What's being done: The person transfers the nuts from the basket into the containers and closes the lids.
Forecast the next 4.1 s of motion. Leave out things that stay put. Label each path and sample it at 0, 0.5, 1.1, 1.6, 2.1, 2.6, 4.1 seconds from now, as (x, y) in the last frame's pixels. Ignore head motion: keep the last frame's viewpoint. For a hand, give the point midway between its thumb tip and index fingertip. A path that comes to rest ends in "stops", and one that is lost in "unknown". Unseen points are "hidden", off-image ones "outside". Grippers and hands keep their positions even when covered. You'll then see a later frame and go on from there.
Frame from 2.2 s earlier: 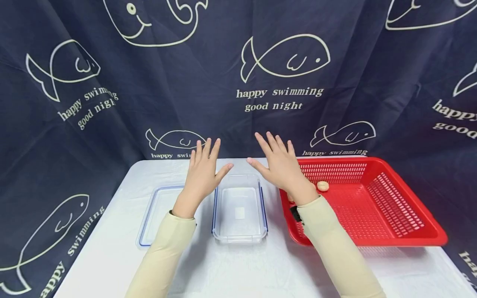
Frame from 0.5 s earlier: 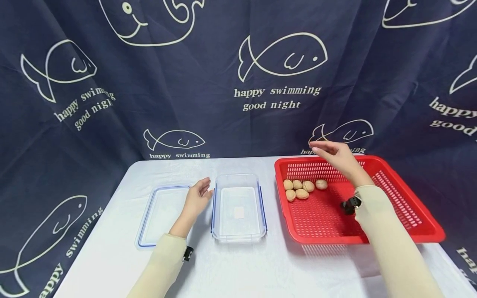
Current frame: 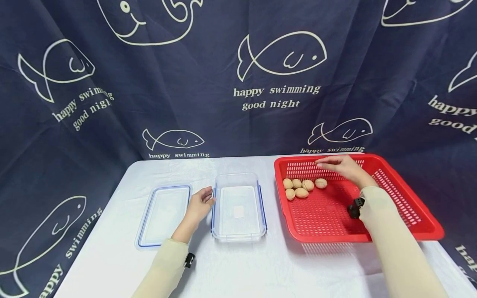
pale walnut: (320, 183) (320, 183) (320, 184) (321, 181) (324, 173) (320, 165) (254, 169)
right hand: (324, 164) (329, 178) (326, 184) (326, 181) (331, 173) (327, 165) (260, 169)

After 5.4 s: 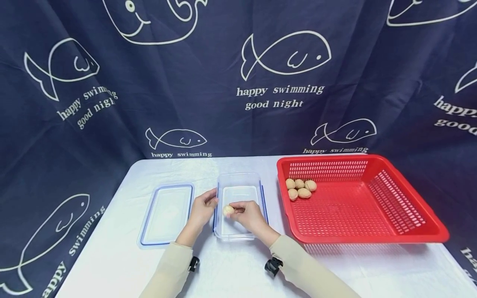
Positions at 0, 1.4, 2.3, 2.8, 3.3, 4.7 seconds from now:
pale walnut: (228, 211) (227, 233) stops
right hand: (233, 213) (227, 202) (279, 153) (302, 153) (312, 163) (315, 188)

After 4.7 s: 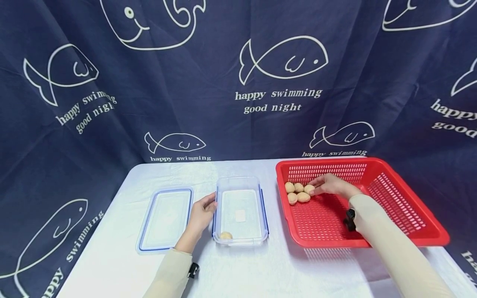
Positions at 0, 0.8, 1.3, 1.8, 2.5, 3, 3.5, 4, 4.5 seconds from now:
tan walnut: (309, 190) (311, 183) (309, 173) (299, 166) (277, 159) (246, 176) (230, 197) (226, 213) (227, 222)
right hand: (314, 191) (316, 182) (315, 172) (305, 166) (284, 160) (252, 177) (235, 197) (231, 214) (230, 224)

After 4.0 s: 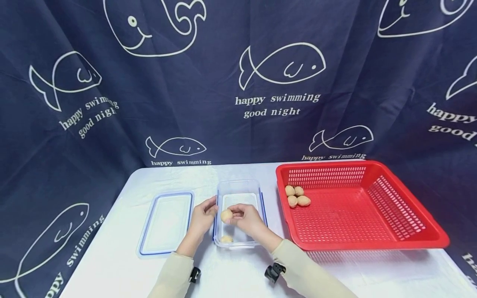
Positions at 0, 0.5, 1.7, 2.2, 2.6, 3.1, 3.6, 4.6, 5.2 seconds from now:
tan walnut: (227, 216) (227, 225) stops
right hand: (231, 217) (231, 227) (225, 214) (226, 193) (243, 168) (274, 156) (294, 164) (302, 187) (305, 193)

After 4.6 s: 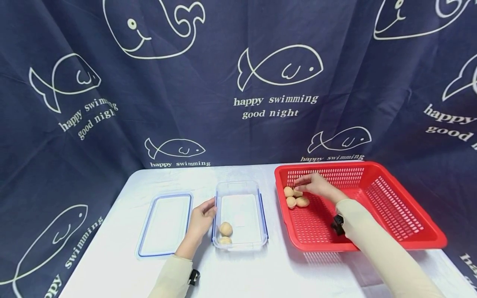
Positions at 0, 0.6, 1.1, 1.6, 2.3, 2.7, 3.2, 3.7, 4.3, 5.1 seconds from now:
tan walnut: (298, 192) (299, 192) (298, 189) (295, 181) (289, 168) (278, 162) (260, 160) (246, 165) (232, 174) (224, 188)
right hand: (300, 188) (304, 194) (303, 189) (301, 181) (296, 168) (284, 161) (267, 159) (253, 164) (237, 173) (228, 188)

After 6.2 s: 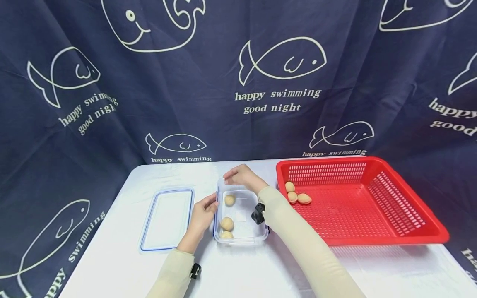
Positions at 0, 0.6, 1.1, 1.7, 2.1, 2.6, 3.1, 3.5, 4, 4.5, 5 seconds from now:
oblong tan walnut: (304, 199) (304, 199) (304, 199) (304, 199) (304, 199) (304, 199) (304, 199) (305, 198) (305, 198) (304, 193) (302, 187)
right hand: (229, 181) (234, 160) (261, 148) (293, 154) (302, 163) (306, 177) (307, 194) (310, 200) (311, 200) (311, 194) (307, 187)

